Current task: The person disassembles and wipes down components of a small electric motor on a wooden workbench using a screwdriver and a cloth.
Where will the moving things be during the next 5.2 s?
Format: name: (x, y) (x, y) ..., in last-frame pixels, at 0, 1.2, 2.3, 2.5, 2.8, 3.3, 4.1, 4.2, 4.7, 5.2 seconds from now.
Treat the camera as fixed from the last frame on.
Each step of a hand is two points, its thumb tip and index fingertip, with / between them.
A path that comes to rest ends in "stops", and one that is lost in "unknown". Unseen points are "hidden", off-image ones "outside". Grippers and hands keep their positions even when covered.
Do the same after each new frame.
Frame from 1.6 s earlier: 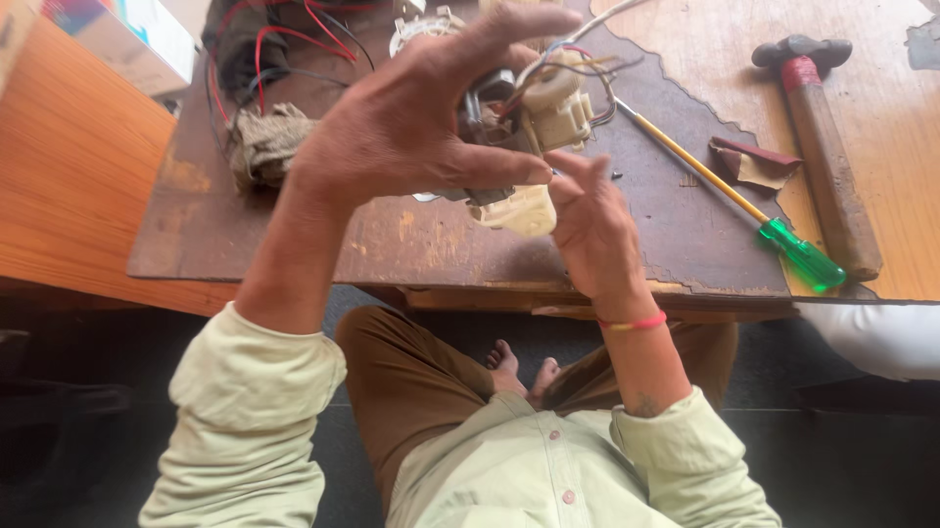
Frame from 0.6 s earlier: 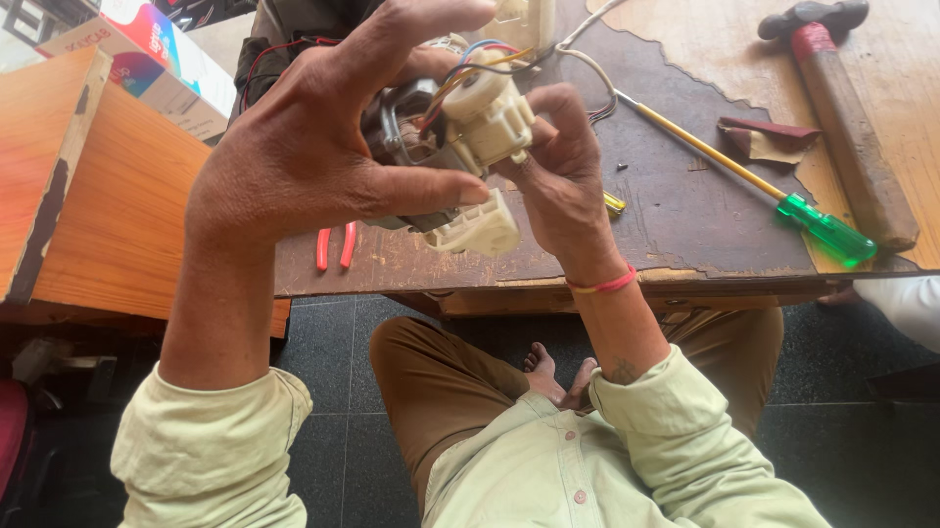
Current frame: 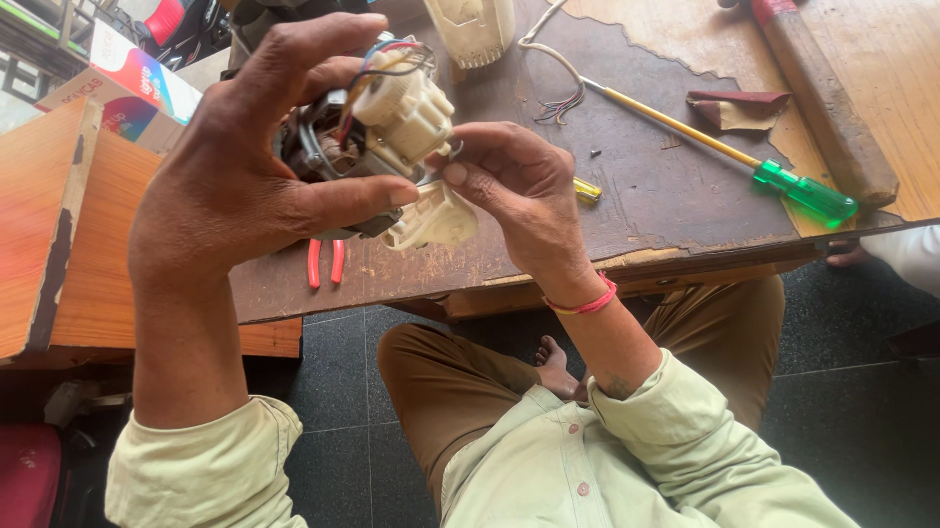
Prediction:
small electric motor with cream gearbox and bracket: (374, 139) (371, 156) (379, 165) (378, 166) (390, 184) (411, 177) (377, 173) (375, 170) (372, 182) (397, 192)
left hand: (408, 207)/(371, 38) (405, 216)/(377, 78) (408, 221)/(382, 92) (409, 225)/(384, 96) (413, 243)/(400, 110) (432, 247)/(405, 98) (410, 221)/(374, 95) (406, 220)/(367, 94) (403, 228)/(361, 112) (420, 232)/(378, 127)
right hand: (451, 174)/(448, 136) (453, 190)/(456, 153) (465, 195)/(468, 154) (462, 194)/(464, 155) (477, 175)/(477, 135) (453, 213)/(421, 185) (415, 328)/(419, 292) (410, 327)/(397, 303) (459, 242)/(454, 219) (458, 203)/(456, 189)

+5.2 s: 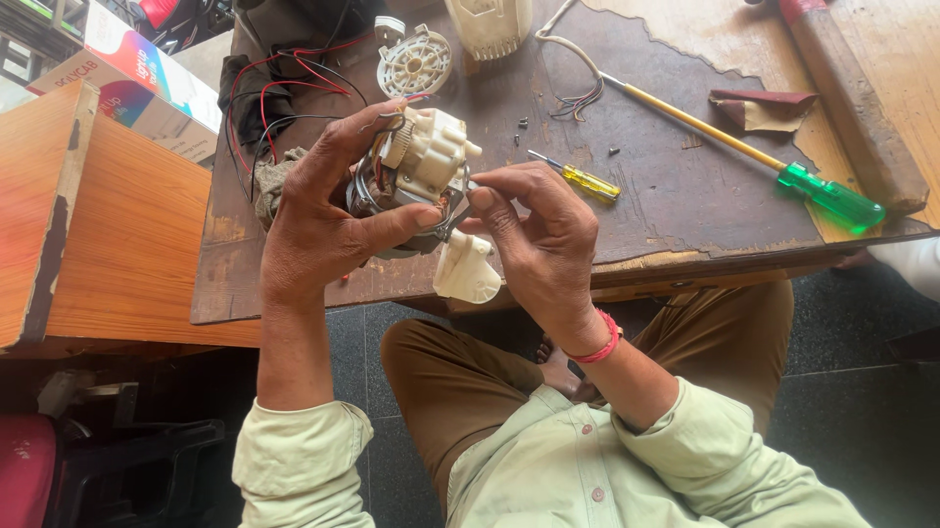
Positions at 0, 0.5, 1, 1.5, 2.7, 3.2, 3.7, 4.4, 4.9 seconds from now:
small electric motor with cream gearbox and bracket: (414, 185) (414, 197) (402, 187) (367, 191) (349, 229) (352, 223) (392, 255) (386, 245) (384, 244)
left hand: (437, 226)/(396, 118) (429, 233)/(389, 125) (433, 198)/(375, 116) (390, 182)/(332, 120) (329, 226)/(271, 183) (322, 220)/(277, 166) (382, 269)/(300, 227) (368, 259)/(300, 217) (375, 258)/(307, 222)
right hand: (475, 197)/(473, 183) (465, 199)/(469, 185) (449, 187)/(437, 169) (465, 292)/(460, 224) (466, 264)/(463, 266) (472, 271)/(460, 247) (531, 248)/(497, 225) (501, 265)/(480, 190) (478, 338)/(477, 303)

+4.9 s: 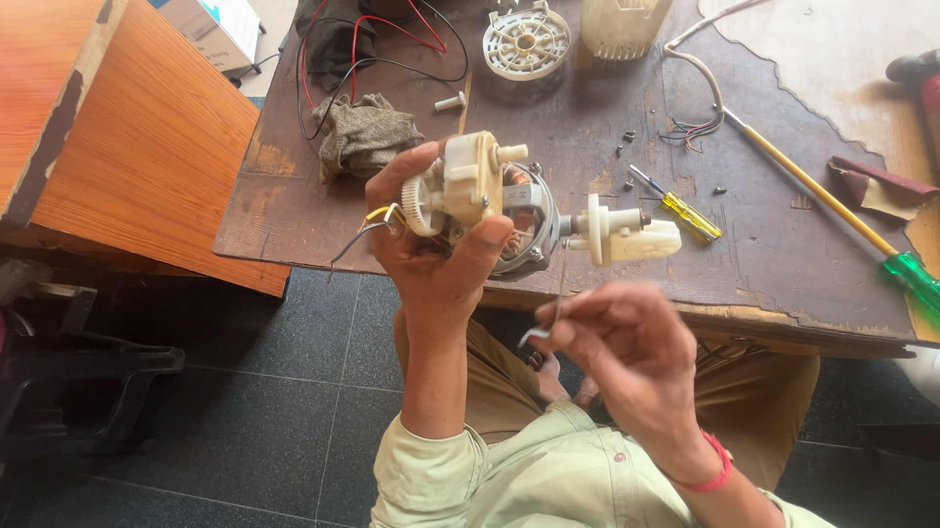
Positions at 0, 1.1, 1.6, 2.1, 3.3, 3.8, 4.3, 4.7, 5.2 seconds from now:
small electric motor with cream gearbox and bracket: (507, 208) (556, 242) (555, 246) (527, 253) (494, 250) (523, 259) (550, 270) (543, 274) (546, 276)
left hand: (505, 221)/(433, 159) (556, 315)/(494, 193) (556, 309)/(502, 191) (514, 286)/(458, 199) (454, 254)/(437, 188) (469, 245)/(480, 190) (507, 239)/(513, 206) (513, 242)/(516, 211) (501, 228)/(524, 214)
right hand: (567, 334)/(577, 298) (597, 272)/(608, 250) (596, 280)/(600, 256) (668, 287)/(685, 243) (577, 319)/(572, 235) (636, 318)/(596, 240) (637, 322)/(617, 243) (569, 302)/(565, 285) (594, 324)/(584, 307)

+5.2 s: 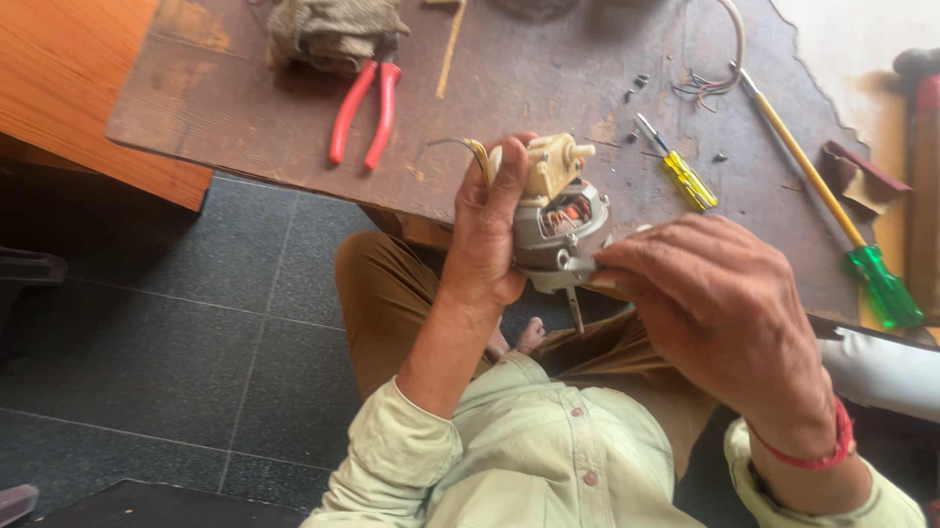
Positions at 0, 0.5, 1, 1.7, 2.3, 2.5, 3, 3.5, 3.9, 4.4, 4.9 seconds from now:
small electric motor with cream gearbox and bracket: (558, 217) (573, 226) (573, 228) (579, 232) (574, 219) (570, 217) (603, 231) (596, 233) (597, 228) (584, 228) (540, 203)
left hand: (510, 154)/(533, 142) (531, 159)/(547, 145) (530, 172)/(552, 150) (546, 174)/(561, 150) (520, 162)/(533, 140) (513, 156)/(525, 137) (556, 206)/(563, 171) (568, 206)/(572, 174) (571, 229)/(563, 165) (588, 214)/(559, 159) (533, 199)/(482, 141)
right hand: (612, 277)/(608, 256) (613, 213)/(625, 189) (637, 200)/(648, 182) (620, 278)/(624, 260) (623, 334)/(622, 310) (622, 330)/(626, 315) (646, 236)/(669, 228) (639, 240)/(651, 225) (638, 245)/(641, 226) (622, 240)/(618, 223) (638, 268)/(643, 212)

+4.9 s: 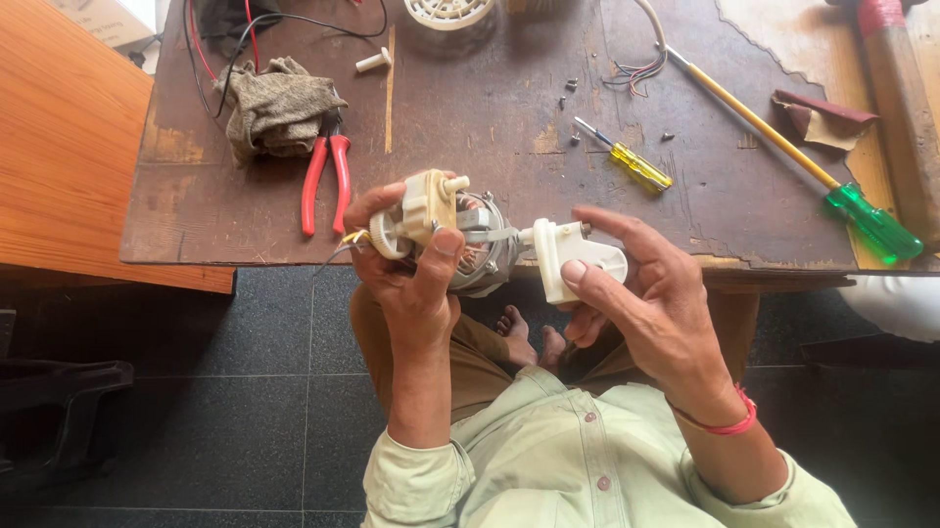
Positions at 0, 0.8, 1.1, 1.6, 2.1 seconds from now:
small electric motor with cream gearbox and bracket: (470, 235) (448, 253) (454, 256) (431, 270) (423, 287)
left hand: (457, 234)/(401, 193) (415, 262)/(385, 196) (454, 284)/(391, 219) (397, 306)/(352, 225) (424, 353)/(338, 248)
right hand: (577, 275)/(579, 217) (550, 338)/(565, 239) (584, 296)/(569, 248) (551, 356)/(548, 269) (558, 341)/(548, 323)

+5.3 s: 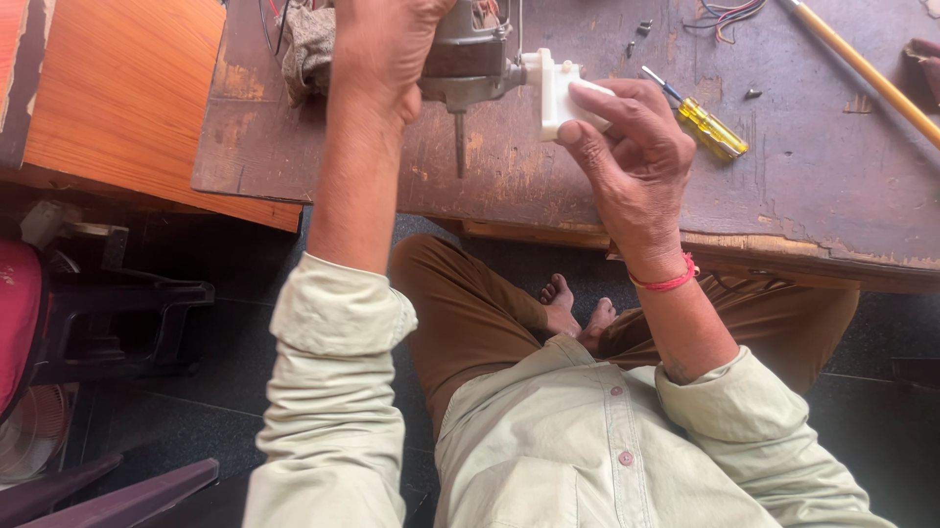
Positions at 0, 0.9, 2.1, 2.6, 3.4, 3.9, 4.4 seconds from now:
small electric motor with cream gearbox and bracket: (470, 51) (483, 56) (508, 90) (585, 86) (609, 54) (526, 58) (513, 49)
left hand: outside outside (488, 55)/outside (630, 41)/outside (522, 204)/(460, 171) (525, 151)/(474, 52) (489, 78)/(489, 37)
right hand: (563, 129)/(576, 87) (582, 130)/(591, 95) (582, 142)/(586, 110) (595, 145)/(585, 98) (614, 141)/(608, 95) (558, 141)/(549, 115) (562, 121)/(562, 99)

